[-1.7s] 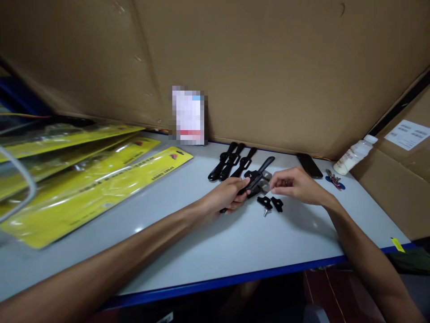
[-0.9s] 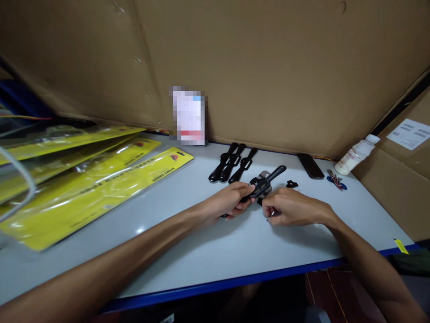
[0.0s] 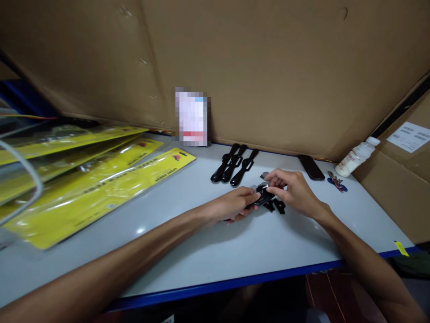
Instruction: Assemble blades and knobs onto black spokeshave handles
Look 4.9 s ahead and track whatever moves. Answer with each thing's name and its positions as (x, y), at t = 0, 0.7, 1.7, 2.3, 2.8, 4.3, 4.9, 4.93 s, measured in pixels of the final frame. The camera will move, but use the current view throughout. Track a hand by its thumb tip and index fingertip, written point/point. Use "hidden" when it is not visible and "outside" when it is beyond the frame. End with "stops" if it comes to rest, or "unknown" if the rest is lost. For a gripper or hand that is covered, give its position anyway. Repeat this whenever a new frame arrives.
left hand: (262, 193)/(255, 206) (262, 193)/(254, 207) (258, 198)/(258, 203) (261, 200)/(263, 202) (258, 197)/(265, 198) (259, 199)/(256, 202) stops
right hand: (268, 187)/(263, 182) (270, 188)/(257, 193) (259, 190)/(256, 197) (263, 186)/(273, 196) (273, 188)/(266, 190) (261, 193)/(268, 199) (264, 194)/(256, 196) (265, 193)/(256, 197)

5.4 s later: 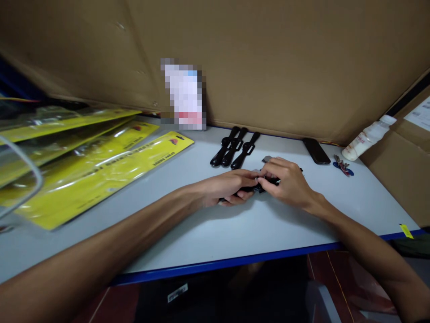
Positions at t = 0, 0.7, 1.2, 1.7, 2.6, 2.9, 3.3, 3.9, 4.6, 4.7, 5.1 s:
right hand: (262, 177)/(262, 182) (270, 176)/(257, 179) (263, 176)/(257, 180) (264, 176)/(259, 179) (261, 174)/(271, 184) (260, 173)/(269, 187) (259, 180)/(262, 179) (261, 172)/(274, 185) (260, 175)/(279, 188) stops

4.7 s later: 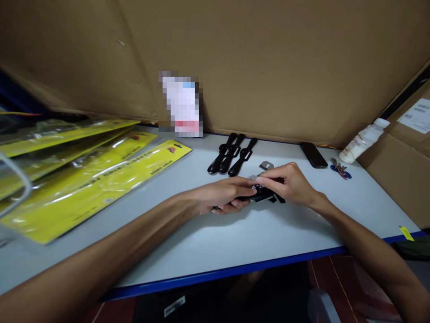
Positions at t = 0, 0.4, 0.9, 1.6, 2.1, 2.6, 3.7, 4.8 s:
black spokeshave handle: (259, 192) (259, 192) (259, 192) (260, 193) (258, 190) (257, 191) (256, 185) (280, 156)
silver thumb screw knob: (257, 187) (258, 186) (258, 187) (260, 188) (258, 187) (257, 187) (255, 180) (284, 153)
left hand: (259, 192)/(250, 195) (256, 191)/(258, 195) (258, 194)/(258, 196) (260, 195)/(260, 196) (258, 193)/(265, 195) (256, 191)/(266, 191) (256, 188)/(259, 192) (229, 152)/(231, 146)
right hand: (258, 179)/(275, 192) (260, 182)/(277, 194) (259, 181)/(276, 194) (264, 181)/(266, 188) (265, 188)/(278, 199) (261, 187)/(276, 200) (258, 182)/(262, 184) (289, 155)/(288, 164)

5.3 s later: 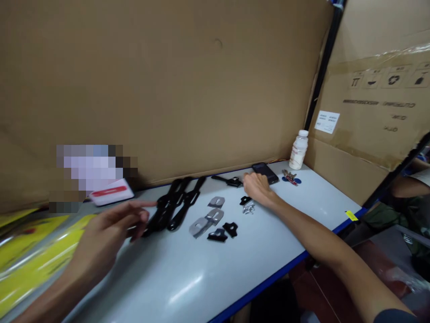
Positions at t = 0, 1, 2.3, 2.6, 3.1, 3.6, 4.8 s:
black spokeshave handle: (190, 199) (193, 195) (188, 220) (187, 243) (197, 239) (197, 232) (178, 216)
black cap plate: (245, 200) (245, 200) (231, 193) (206, 234) (207, 233) (205, 226) (185, 209)
grey steel blade: (215, 215) (215, 215) (215, 215) (215, 215) (215, 215) (215, 215) (227, 209)
left hand: (154, 210)/(159, 204) (190, 204)/(182, 206) (190, 222)/(179, 238) (196, 235)/(186, 252) (202, 235)/(192, 247) (198, 235)/(189, 245) (182, 215)/(173, 226)
right hand: (247, 180)/(248, 182) (250, 201)/(243, 198) (224, 195)/(222, 192) (203, 228)/(195, 236) (206, 217)/(197, 227) (211, 201)/(204, 209) (225, 222)/(224, 208)

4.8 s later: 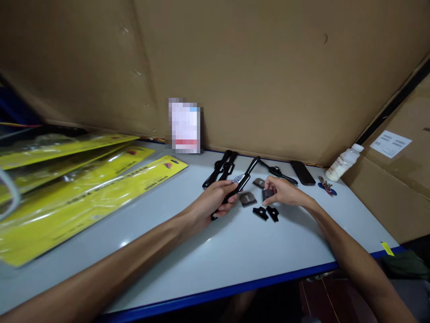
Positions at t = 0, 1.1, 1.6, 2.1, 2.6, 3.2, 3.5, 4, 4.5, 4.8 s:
black spokeshave handle: (239, 184) (242, 182) (245, 185) (248, 188) (250, 195) (251, 192) (251, 193) (253, 192) (251, 187) (250, 187)
black cap plate: (239, 180) (242, 180) (245, 183) (248, 186) (250, 193) (250, 190) (251, 191) (252, 190) (250, 185) (249, 185)
grey steel blade: (267, 194) (253, 186) (252, 190) (253, 193) hidden hidden hidden hidden hidden hidden
left hand: (240, 185)/(234, 191) (242, 179)/(239, 190) (244, 181)/(242, 195) (247, 186)/(245, 201) (253, 189)/(253, 203) (250, 191)/(253, 181) (252, 191)/(254, 183) (256, 192)/(252, 205) (253, 186)/(247, 201) (252, 187)/(246, 201)
right hand: (264, 205)/(264, 192) (254, 190)/(263, 193) (253, 190)/(258, 196) (251, 192)/(254, 197) (250, 190)/(251, 198) (251, 189)/(252, 194) (251, 190)/(251, 196) (250, 189)/(254, 196) (255, 193)/(253, 194) (254, 193)/(255, 197)

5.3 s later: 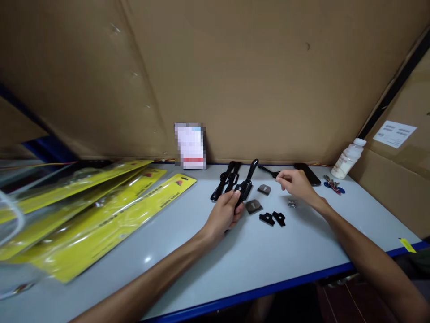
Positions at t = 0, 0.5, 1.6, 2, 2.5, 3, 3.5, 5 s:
black spokeshave handle: (243, 189) (248, 194) (260, 210) (257, 214) (255, 216) (256, 212) (256, 210) (259, 211)
black cap plate: (242, 188) (247, 192) (259, 209) (258, 209) (256, 210) (255, 210) (255, 208) (258, 209)
silver thumb screw knob: hidden hidden (260, 200) (257, 204) (253, 207) (252, 206) (254, 205) (258, 207)
left hand: (247, 189)/(238, 202) (249, 193)/(241, 205) (259, 207)/(254, 219) (255, 209)/(252, 220) (257, 211)/(253, 218) (257, 211)/(252, 216) (258, 211)/(252, 214) (255, 210)/(262, 205)
right hand: (277, 179)/(278, 185) (287, 206)/(292, 203) (261, 201)/(258, 199) (257, 203)/(252, 209) (255, 207)/(256, 209) (254, 201)/(258, 207) (259, 194)/(263, 203) unknown

